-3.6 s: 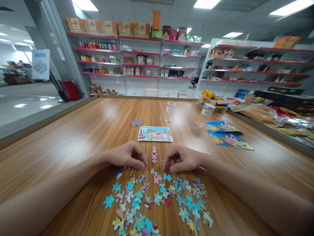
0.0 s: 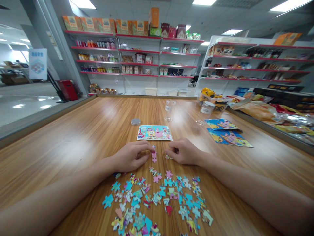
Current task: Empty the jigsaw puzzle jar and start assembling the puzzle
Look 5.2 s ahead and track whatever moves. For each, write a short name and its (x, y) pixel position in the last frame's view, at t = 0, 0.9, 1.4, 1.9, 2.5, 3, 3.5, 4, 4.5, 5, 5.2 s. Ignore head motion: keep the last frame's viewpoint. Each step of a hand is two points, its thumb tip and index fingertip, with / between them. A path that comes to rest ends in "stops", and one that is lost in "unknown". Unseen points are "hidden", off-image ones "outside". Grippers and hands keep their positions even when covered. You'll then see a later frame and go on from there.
light green puzzle piece: (172, 191) (172, 191) (172, 191) (172, 193) (157, 162) (157, 162) (160, 163) stops
left hand: (148, 156)/(157, 153) (149, 158)/(158, 160) stops
right hand: (167, 151)/(176, 155) (166, 163)/(173, 159) (169, 178)/(167, 171) (177, 199)/(169, 191) (157, 163)/(165, 164) (166, 160)/(159, 157) (162, 164)/(162, 165) (162, 163)/(158, 157) (160, 165)/(156, 162) (161, 164)/(156, 157) (160, 163)/(160, 157)

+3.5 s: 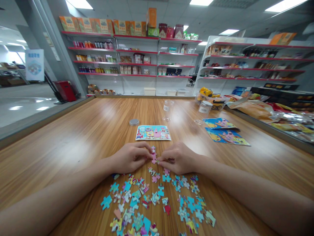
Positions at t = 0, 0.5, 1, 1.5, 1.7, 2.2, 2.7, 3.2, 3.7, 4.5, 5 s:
left hand: (146, 159)/(155, 161) (146, 158)/(155, 160) (147, 158)/(155, 161) (147, 159)/(155, 160) (146, 159)/(155, 161) (147, 159)/(156, 161) (147, 160)/(156, 162) (146, 160)/(155, 163) (146, 160)/(154, 163) (146, 159)/(156, 161) (143, 154)/(153, 154)
right hand: (161, 163)/(161, 165) (161, 163)/(157, 157) (159, 165)/(154, 162) (160, 164)/(155, 157) (159, 163)/(158, 157) (160, 161)/(159, 156) (158, 156)/(160, 157) (158, 165)/(162, 165) (159, 169)/(154, 168) (165, 158)/(160, 160) (165, 166)/(159, 168)

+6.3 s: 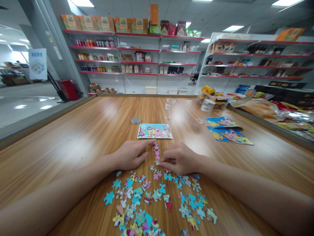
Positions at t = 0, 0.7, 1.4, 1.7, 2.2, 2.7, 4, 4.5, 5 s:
pink puzzle piece: (168, 171) (168, 171) (168, 171) (168, 171) (168, 171) (168, 171) (168, 171) (166, 163) (170, 170)
left hand: (146, 154)/(156, 143) (147, 154)/(158, 150) (148, 154)/(158, 150) (148, 154)/(158, 152) (148, 155)/(159, 154) (147, 156)/(159, 154) (148, 155)/(156, 155) (148, 162)/(160, 162) (149, 161)/(161, 161)
right hand: (161, 165)/(163, 165) (161, 164)/(165, 165) (161, 164)/(168, 165) (160, 164)/(167, 165) (162, 163)/(165, 165) (162, 163)/(164, 165) (168, 168)/(165, 162) (166, 165)/(166, 163) (168, 171)/(171, 167)

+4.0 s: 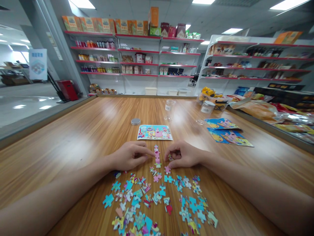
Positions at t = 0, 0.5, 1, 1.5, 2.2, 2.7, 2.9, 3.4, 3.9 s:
pink puzzle piece: (167, 170) (166, 165) (170, 173) (174, 185) stops
multicolored puzzle piece: (171, 157) (171, 157) (171, 157) (171, 157) (170, 161) (174, 175) stops
left hand: (148, 157)/(156, 157) (148, 164)/(160, 164) (149, 163)/(161, 163) (148, 156)/(150, 159) (148, 161)/(149, 162) (149, 172)/(149, 174) (149, 174)/(149, 173) (149, 172)/(153, 172) (150, 176)/(150, 174)
right hand: (168, 170)/(165, 163) (166, 166)/(166, 165) (168, 173)/(171, 169) (163, 153)/(171, 155) (168, 159)/(173, 157) (166, 171)/(168, 167) (167, 177)/(165, 172) (162, 177)/(156, 172) (163, 175)/(159, 174)

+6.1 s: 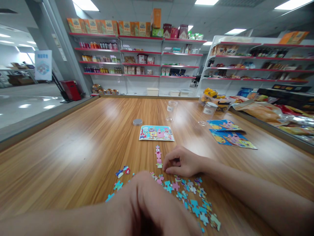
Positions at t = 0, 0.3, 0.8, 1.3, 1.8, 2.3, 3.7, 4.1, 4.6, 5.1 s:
multicolored puzzle piece: (177, 178) (177, 178) (177, 178) (177, 178) (177, 178) (177, 178) (177, 178) (177, 178) (177, 178) (169, 168)
right hand: (168, 173)/(164, 172) (167, 171)/(164, 171) (168, 171)/(164, 171) (168, 171)/(165, 171) (167, 171)/(164, 171) (168, 171)/(164, 171) (169, 171)/(164, 171) (166, 170)/(164, 170) (172, 173)/(171, 170) (168, 167)/(169, 163)

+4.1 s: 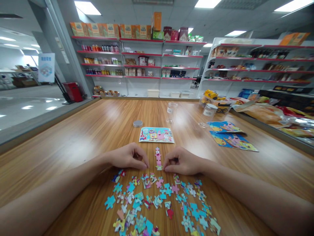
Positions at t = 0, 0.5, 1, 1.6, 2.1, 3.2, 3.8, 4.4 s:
multicolored puzzle piece: (176, 178) (176, 178) (168, 170) (166, 167) stops
left hand: (148, 170)/(146, 170) (152, 179)/(155, 179) (154, 165)/(160, 165) (154, 166)/(162, 168) (153, 167)/(162, 168) stops
right hand: (166, 172)/(164, 172) (171, 175)/(171, 172) (167, 169)/(169, 166) (167, 173)/(165, 165) (170, 171)/(166, 165) (169, 171)/(166, 163) (168, 171)/(167, 163) (170, 171)/(173, 167)

